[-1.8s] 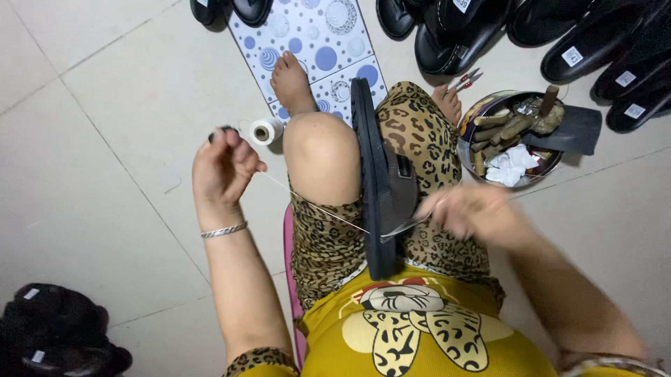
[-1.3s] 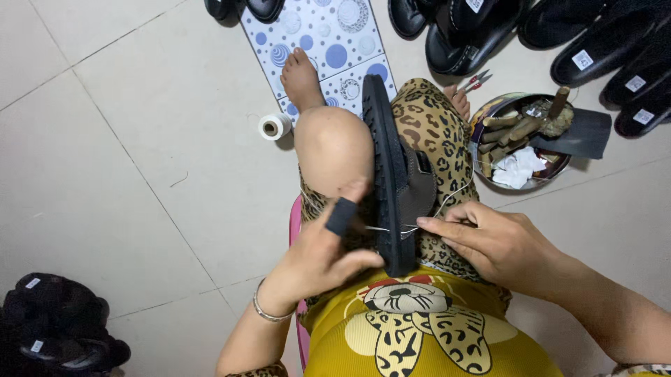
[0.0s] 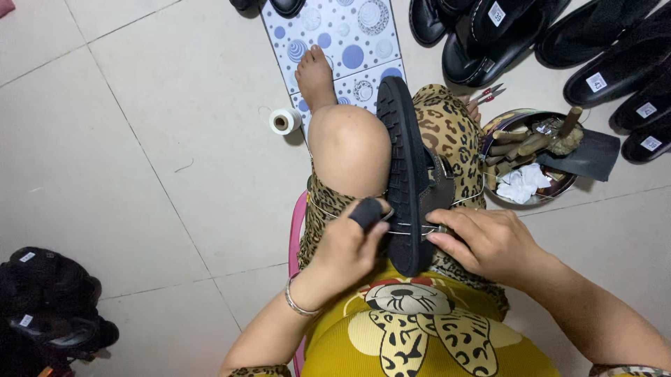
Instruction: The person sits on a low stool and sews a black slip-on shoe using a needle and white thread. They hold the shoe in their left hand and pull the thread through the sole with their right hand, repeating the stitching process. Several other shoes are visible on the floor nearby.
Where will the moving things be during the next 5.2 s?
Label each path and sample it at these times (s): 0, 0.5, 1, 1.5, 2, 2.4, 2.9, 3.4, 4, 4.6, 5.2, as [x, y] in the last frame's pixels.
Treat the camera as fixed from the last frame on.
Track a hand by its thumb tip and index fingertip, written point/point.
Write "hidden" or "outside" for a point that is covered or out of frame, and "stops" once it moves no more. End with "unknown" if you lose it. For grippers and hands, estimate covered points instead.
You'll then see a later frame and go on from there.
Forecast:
black slip-on sandal: [411, 176] [409, 180] [411, 182] [404, 180] [406, 183] [398, 175] [398, 199] [403, 219] [410, 228] [410, 228] [408, 235]
metal sewing needle: [428, 226] [444, 233] [447, 232] [443, 239] [435, 267] [433, 231] [421, 238] [427, 262] [435, 299] [423, 285] [412, 273]
white sewing thread: [404, 232] [422, 235] [428, 234] [427, 240] [434, 258] [427, 233] [411, 245] [435, 277] [389, 265] [390, 270] [407, 278]
left hand: [393, 238]/[399, 226] [410, 269]/[393, 199] [417, 254]/[406, 195] [411, 250]/[401, 194] [416, 251]/[405, 193] [421, 242]/[388, 184] [411, 262]/[374, 195] [378, 282]/[358, 262] [338, 204]/[343, 191] [266, 203]/[257, 190] [397, 302]/[392, 224]
right hand: [436, 241]/[430, 219] [499, 252]/[475, 223] [456, 233]/[446, 238] [459, 235]/[442, 227] [439, 277]/[424, 278] [435, 236]/[436, 220] [436, 224]/[435, 224] outside/[648, 187] [446, 311]/[432, 313] [561, 233]/[569, 197] [444, 286]/[421, 266]

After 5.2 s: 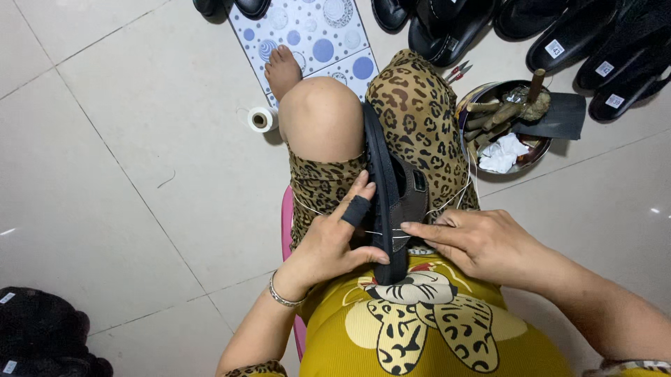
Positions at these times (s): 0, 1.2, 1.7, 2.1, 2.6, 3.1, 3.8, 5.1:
black slip-on sandal: [392, 195] [390, 171] [389, 174] [387, 172] [390, 177] [381, 187] [383, 191] [397, 185]
metal sewing needle: [401, 230] [411, 213] [407, 216] [404, 213] [399, 216] [394, 222] [389, 217] [595, 143]
white sewing thread: [396, 236] [340, 214] [357, 208] [355, 207] [334, 207] [423, 195] [361, 223] [464, 193]
left hand: [391, 267]/[375, 189] [389, 235]/[392, 209] [409, 264]/[391, 264] [410, 243]/[404, 252] [392, 252]/[401, 237] [371, 238]/[339, 246] [389, 279]/[358, 280] [368, 239]/[331, 179]
right hand: [435, 246]/[410, 230] [423, 222]/[409, 199] [432, 227]/[422, 216] [422, 218]/[423, 211] [411, 220]/[414, 225] [403, 234]/[409, 239] [396, 228]/[389, 228] [637, 151]/[625, 141]

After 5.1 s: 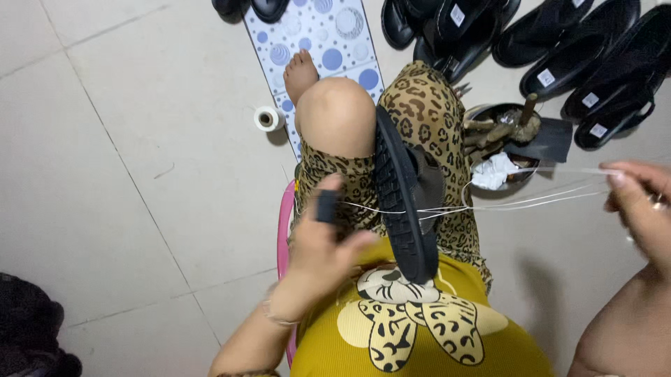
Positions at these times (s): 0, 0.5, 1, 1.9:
white sewing thread: [461, 208] [436, 217] [408, 227] [375, 217]
left hand: [379, 243]/[344, 185] [410, 250]/[397, 174] [354, 242]/[345, 249] [261, 159]/[282, 165]

